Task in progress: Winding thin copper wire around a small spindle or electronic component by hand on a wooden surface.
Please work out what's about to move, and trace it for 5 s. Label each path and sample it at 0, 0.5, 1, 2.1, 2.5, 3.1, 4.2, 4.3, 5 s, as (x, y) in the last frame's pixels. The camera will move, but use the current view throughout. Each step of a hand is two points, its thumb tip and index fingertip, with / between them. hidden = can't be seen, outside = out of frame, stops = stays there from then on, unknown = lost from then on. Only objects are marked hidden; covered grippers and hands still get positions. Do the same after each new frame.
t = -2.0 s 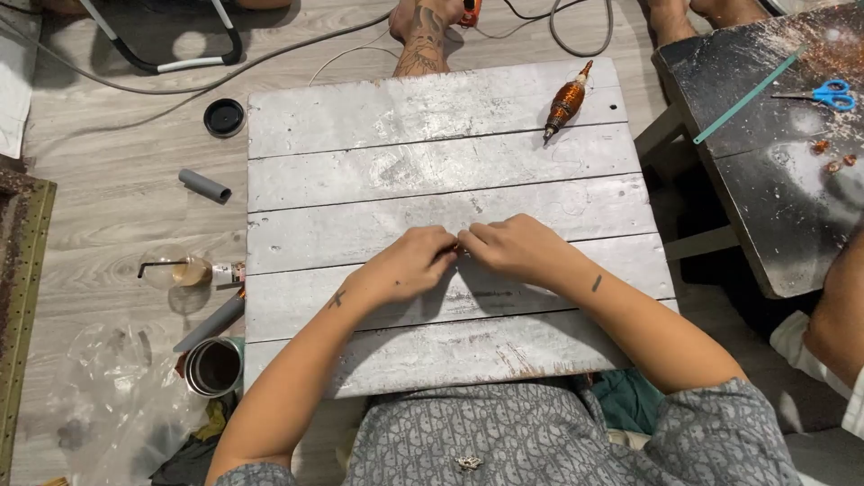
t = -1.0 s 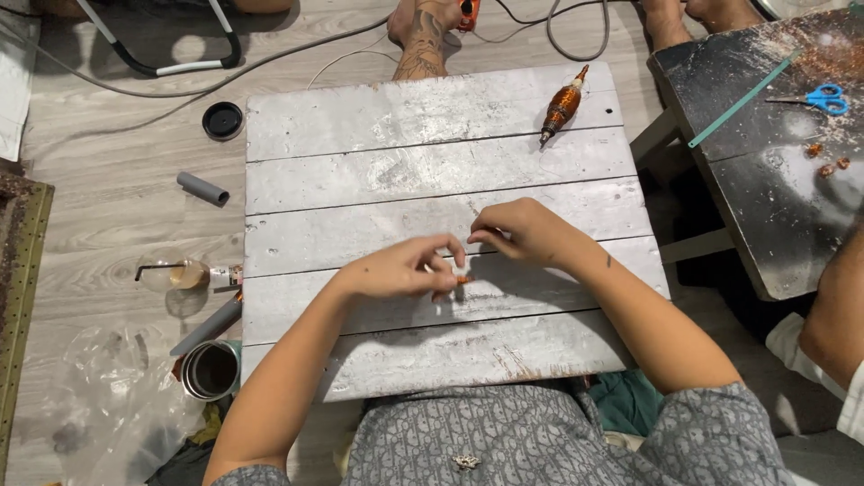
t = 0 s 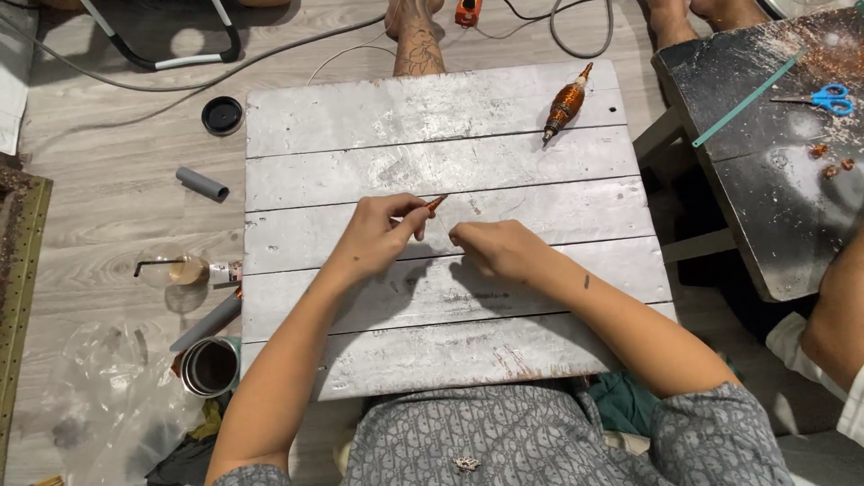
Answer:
small copper-wound spindle: (432, 205) (438, 209) (433, 209) (443, 238) (458, 273) (458, 267) (443, 245) (454, 272) (437, 254)
left hand: (422, 215)/(432, 222) (431, 213)/(433, 229) (427, 217)/(430, 229) (435, 243)/(435, 252) (447, 270)/(458, 283) (451, 264)/(452, 273) (439, 254)/(445, 255) (448, 280)/(454, 282) (430, 262)/(428, 269)
right hand: (463, 241)/(461, 244) (457, 240)/(458, 244) (456, 244)/(456, 253) (461, 244)/(456, 252) (465, 235)/(458, 240) (468, 239)/(459, 244) (462, 245)/(453, 248) (463, 248)/(453, 241) (457, 254)/(446, 255)

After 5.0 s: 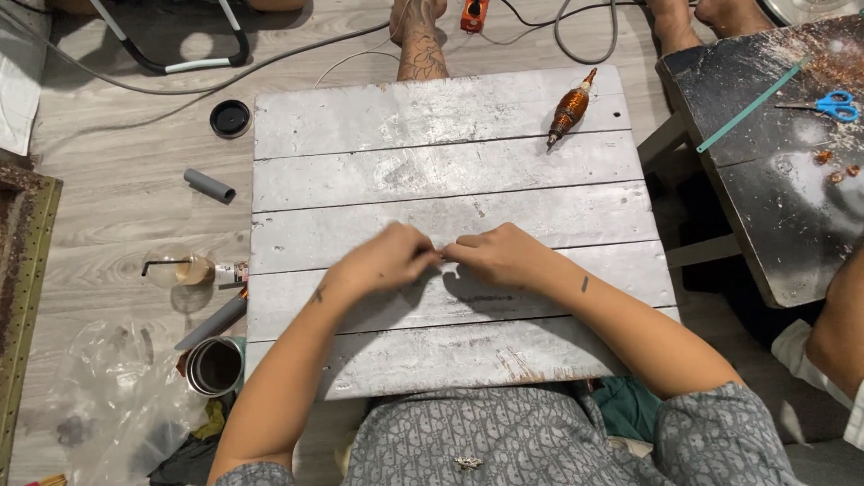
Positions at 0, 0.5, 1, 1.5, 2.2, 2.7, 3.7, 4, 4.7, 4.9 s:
small copper-wound spindle: (439, 254) (443, 248) (433, 243) (433, 240) (435, 237) (446, 256) (453, 269) (429, 213) (448, 280) (427, 230)
left hand: (432, 262)/(430, 269) (437, 258)/(431, 266) (426, 253)/(421, 259) (424, 248)/(424, 256) (425, 246)/(426, 254) (437, 263)/(433, 270) (442, 273)/(450, 279) (421, 224)/(422, 237) (436, 285)/(440, 290) (419, 238)/(419, 246)
right hand: (459, 254)/(448, 255) (454, 258)/(454, 259) (457, 264)/(447, 267) (463, 258)/(434, 244) (456, 254)/(453, 256) (456, 248)/(457, 248) (454, 240)/(456, 244) (451, 249)/(450, 252) (448, 247)/(448, 245) (446, 266)/(446, 265)

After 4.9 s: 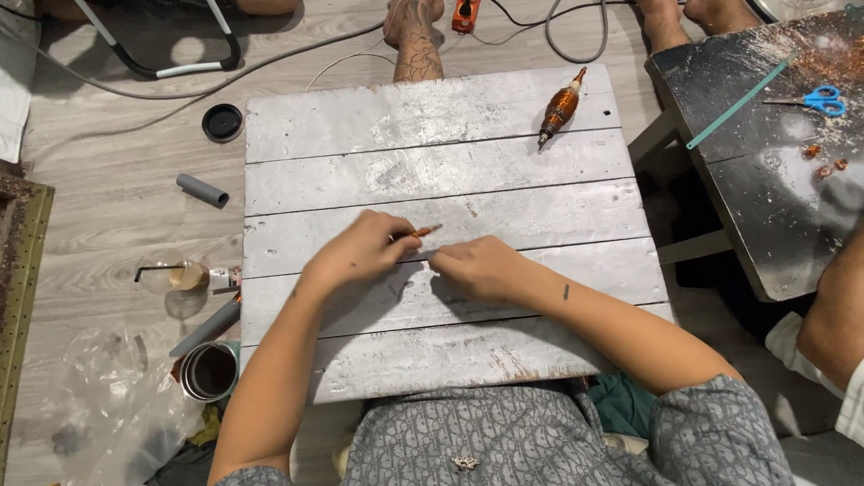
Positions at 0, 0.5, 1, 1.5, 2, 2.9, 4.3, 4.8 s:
small copper-wound spindle: (421, 232) (420, 245) (426, 266) (439, 294) (443, 291) (425, 198) (438, 224) (433, 204)
left hand: (414, 241)/(413, 248) (409, 252)/(404, 264) (424, 277)/(421, 287) (433, 306)/(425, 311) (432, 297)/(434, 302) (412, 210)/(417, 220) (421, 231)/(424, 244) (417, 220)/(424, 231)
right hand: (440, 268)/(440, 267) (435, 282)/(432, 281) (438, 263)/(440, 266) (441, 265)/(441, 263) (448, 251)/(444, 248) (449, 230)/(438, 233) (447, 254)/(437, 257) (449, 245)/(448, 246)

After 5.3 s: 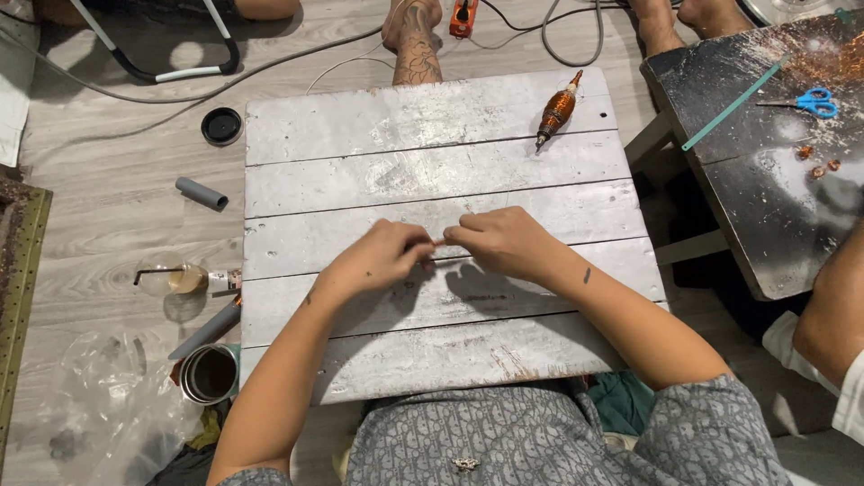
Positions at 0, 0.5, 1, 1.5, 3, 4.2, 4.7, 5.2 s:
small copper-wound spindle: (439, 243) (456, 253) (427, 203) (436, 224) (431, 214) (444, 250) (451, 269) (442, 283)
left hand: (428, 250)/(430, 258) (434, 253)/(446, 268) (409, 211)/(417, 230) (422, 232)/(425, 239) (415, 222)/(419, 242) (431, 253)/(436, 267) (438, 273)/(445, 282) (425, 288)/(423, 298)
right hand: (455, 231)/(454, 237) (457, 228)/(455, 229) (445, 247)/(445, 247) (453, 263)/(461, 270) (452, 254)/(445, 258) (459, 252)/(447, 252) (457, 234)/(449, 236) (452, 246)/(446, 248)

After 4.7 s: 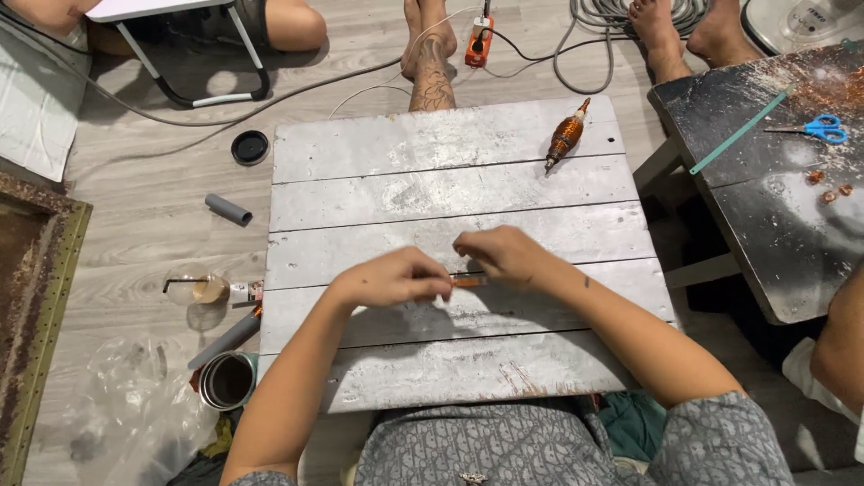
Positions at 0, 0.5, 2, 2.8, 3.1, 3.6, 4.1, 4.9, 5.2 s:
small copper-wound spindle: (462, 282) (453, 295) (453, 300) (444, 244) (452, 256) (446, 226) (459, 263) (466, 261) (460, 256)
left hand: (450, 285)/(456, 294) (437, 299)/(435, 310) (432, 307)/(428, 324) (428, 256)/(431, 261) (440, 260)/(442, 270) (434, 233)/(434, 247) (449, 267)/(443, 275) (460, 263)/(463, 268) (451, 262)/(450, 264)
right hand: (468, 250)/(461, 251) (464, 261)/(458, 262) (463, 256)/(449, 263) (464, 262)/(465, 269) (477, 255)/(469, 259) (473, 257)/(472, 266) (482, 249)/(482, 258) (480, 242)/(481, 246) (475, 243)/(478, 248)

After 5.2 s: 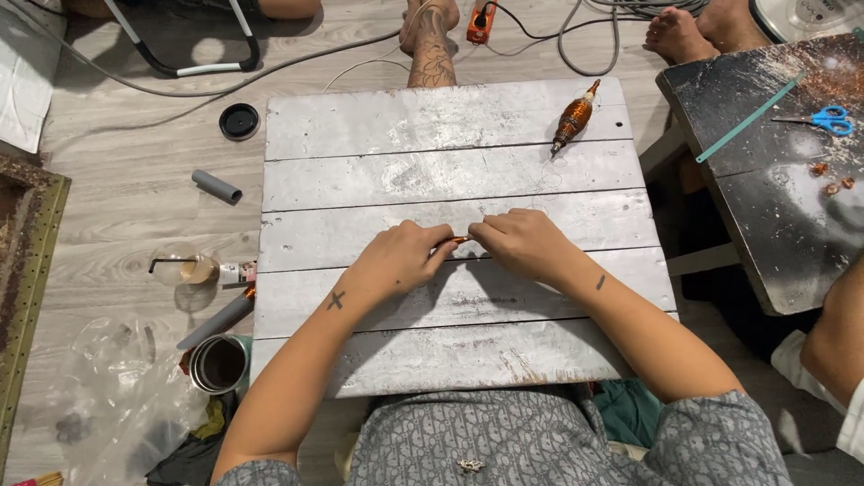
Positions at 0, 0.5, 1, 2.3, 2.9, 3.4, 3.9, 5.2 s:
small copper-wound spindle: (458, 240) (449, 224) (454, 221) (463, 223) (463, 253) (451, 220) (451, 208) (456, 247)
left hand: (448, 246)/(447, 247) (442, 232)/(446, 222) (445, 228)/(449, 220) (454, 225)/(460, 232) (453, 252)/(458, 257) (440, 226)/(437, 231) (444, 211)/(441, 225) (448, 241)/(447, 270)
right hand: (474, 227)/(477, 231) (469, 232)/(463, 227) (473, 226)/(462, 224) (478, 227)/(469, 225) (491, 223)/(478, 233) (478, 227)/(467, 226) (478, 224)/(465, 214) (480, 210)/(475, 215)

